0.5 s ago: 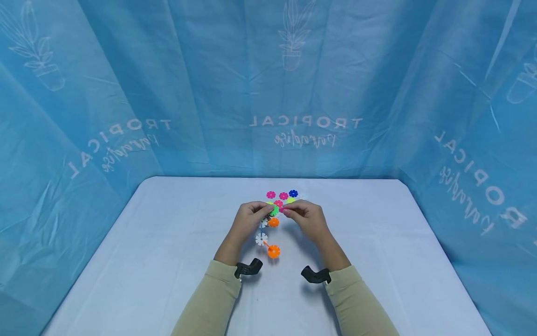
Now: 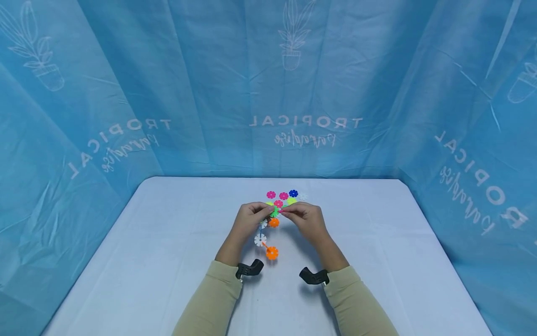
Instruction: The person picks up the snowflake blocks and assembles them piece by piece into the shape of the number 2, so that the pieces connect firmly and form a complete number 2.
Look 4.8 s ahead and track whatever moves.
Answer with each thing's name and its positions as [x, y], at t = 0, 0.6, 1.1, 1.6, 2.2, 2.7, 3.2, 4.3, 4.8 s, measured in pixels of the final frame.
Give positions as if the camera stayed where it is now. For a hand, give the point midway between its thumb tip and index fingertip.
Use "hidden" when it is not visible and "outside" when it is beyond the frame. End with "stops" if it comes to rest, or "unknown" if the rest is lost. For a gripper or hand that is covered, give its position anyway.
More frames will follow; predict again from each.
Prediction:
pink snowflake block: [281, 212] [279, 214] [281, 214] [277, 214] [267, 210] [269, 211] [271, 211] [276, 207] [275, 207]
orange snowflake block: [274, 222] [274, 222] [274, 222] [274, 222] [274, 222] [274, 222] [280, 223] [285, 207] [283, 208]
right hand: [276, 212] [275, 214] [275, 214] [272, 214] [272, 214] [266, 220] [270, 222] [282, 203] [281, 202]

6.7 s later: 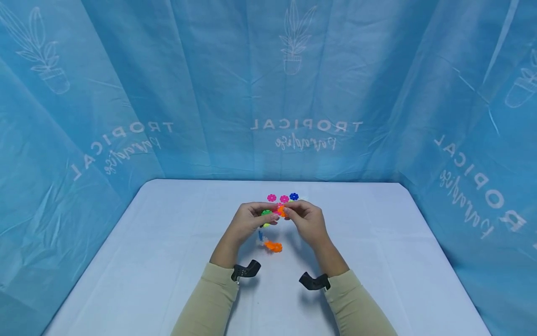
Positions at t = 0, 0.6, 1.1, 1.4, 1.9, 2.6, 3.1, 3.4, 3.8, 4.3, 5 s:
orange snowflake block: [281, 212] [271, 205] [270, 204] [270, 204] [270, 205] [276, 207] [277, 208] [276, 212] [276, 212] [276, 212] [271, 215]
green snowflake block: [287, 211] [287, 211] [287, 211] [287, 211] [286, 214] [286, 202] [285, 204] [282, 207] [280, 209] [280, 209] [276, 206]
left hand: [272, 211] [263, 202] [262, 200] [261, 200] [263, 202] [269, 204] [269, 204] [270, 207] [271, 207] [272, 208] [269, 205]
right hand: [277, 207] [296, 197] [290, 207] [282, 208] [278, 213] [282, 201] [281, 202] [278, 205] [277, 208] [277, 208] [282, 199]

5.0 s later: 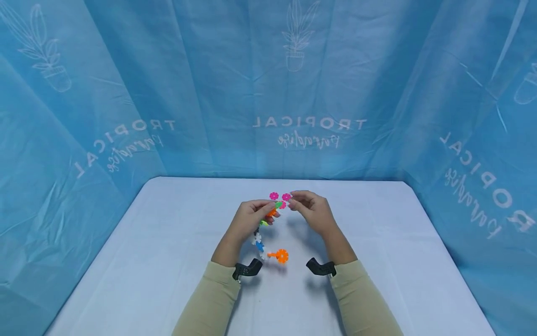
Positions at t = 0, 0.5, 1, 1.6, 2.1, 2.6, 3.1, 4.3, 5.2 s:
multicolored snowflake block chain: [258, 235] [260, 228] [257, 229] [259, 227] [260, 227] [262, 228] [260, 228] [244, 225] [250, 228]
orange snowflake block: [273, 214] [267, 210] [267, 211] [268, 206] [269, 205] [272, 207] [269, 208] [253, 210] [260, 215]
lime yellow snowflake block: [294, 202] [294, 202] [293, 204] [293, 199] [289, 196] [287, 198] [282, 202] [262, 192] [271, 198]
dark blue snowflake block: hidden hidden hidden hidden hidden hidden hidden [265, 213] [285, 197]
left hand: [271, 204] [265, 198] [266, 199] [270, 202] [271, 203] [273, 205] [272, 203] [254, 195] [264, 201]
right hand: [284, 198] [288, 201] [286, 203] [286, 197] [282, 193] [281, 193] [279, 198] [259, 213] [280, 197]

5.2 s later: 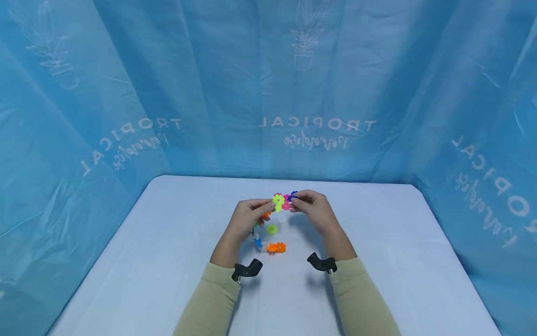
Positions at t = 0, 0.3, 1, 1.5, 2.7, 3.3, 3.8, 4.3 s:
multicolored snowflake block chain: [256, 230] [258, 234] [262, 234] [265, 238] stops
orange snowflake block: [266, 217] [271, 219] [276, 220] [275, 227] stops
lime yellow snowflake block: [278, 200] [285, 204] [289, 206] [288, 212] [286, 213] stops
dark blue snowflake block: [291, 198] [301, 198] [297, 202] [294, 206] [293, 208] stops
left hand: [270, 202] [276, 206] [279, 209] stops
right hand: [286, 198] [296, 194] [293, 200] [289, 203] [288, 205] stops

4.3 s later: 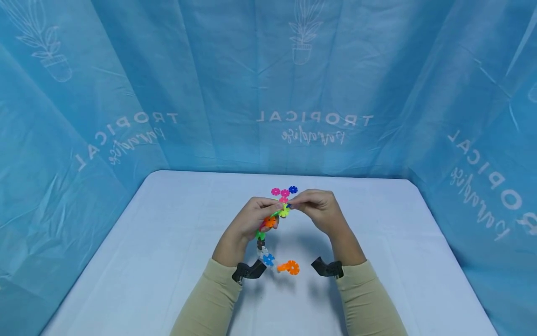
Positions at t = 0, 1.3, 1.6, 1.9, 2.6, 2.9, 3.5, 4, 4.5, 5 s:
multicolored snowflake block chain: [261, 236] [262, 236] [263, 237] [263, 237] [260, 230] [265, 227] stops
orange snowflake block: [270, 222] [271, 221] [272, 222] [272, 221] [272, 211] [275, 205] stops
green snowflake block: [277, 215] [278, 213] [278, 213] [278, 214] [279, 207] [284, 204] [285, 204] [285, 203] [284, 201] hidden
lime yellow snowflake block: [284, 212] [285, 209] [286, 210] [285, 210] [289, 203] [293, 199] [293, 202] [293, 200] [291, 196] [289, 195]
dark blue snowflake block: [289, 206] [291, 203] [292, 204] [290, 204] [296, 200] [300, 194] [302, 198] [301, 196] [300, 190] [297, 188]
right hand: [286, 204] [288, 201] [289, 202] [287, 203] [293, 198] [297, 194] [298, 198] [297, 194] [298, 190] [294, 189]

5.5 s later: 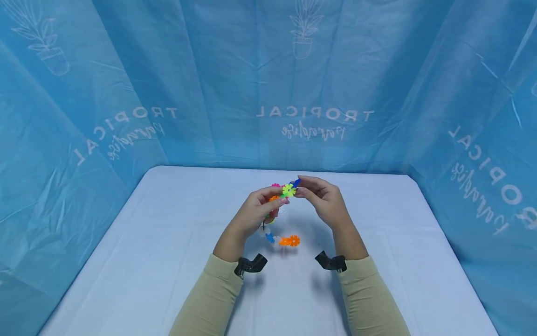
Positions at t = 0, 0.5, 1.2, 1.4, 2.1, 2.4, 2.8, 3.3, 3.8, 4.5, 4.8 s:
multicolored snowflake block chain: [265, 220] [258, 213] [240, 207] [236, 207] [247, 213] [262, 220] [261, 221] [257, 232] stops
orange snowflake block: [274, 199] [264, 194] [245, 190] [242, 192] [253, 191] [271, 200] [271, 201] hidden hidden hidden hidden
lime yellow snowflake block: [289, 190] [276, 183] [253, 173] [249, 173] [267, 182] [286, 192] [286, 196] [275, 198] stops
dark blue snowflake block: [296, 183] [283, 175] [257, 163] [254, 164] [273, 175] [295, 186] [295, 190] [284, 193] stops
lime yellow snowflake block: [269, 220] [269, 220] [269, 220] [274, 214] [291, 193] [304, 177] [300, 181] [287, 186] [286, 188] [287, 187] [289, 185]
left hand: [281, 195] [269, 187] [247, 177] [243, 176] [259, 187] [277, 198] [278, 199] [282, 195] stops
right hand: [293, 183] [296, 181] [285, 202] [274, 210] [285, 191] [302, 173] [296, 177] [286, 184] [283, 186] stops

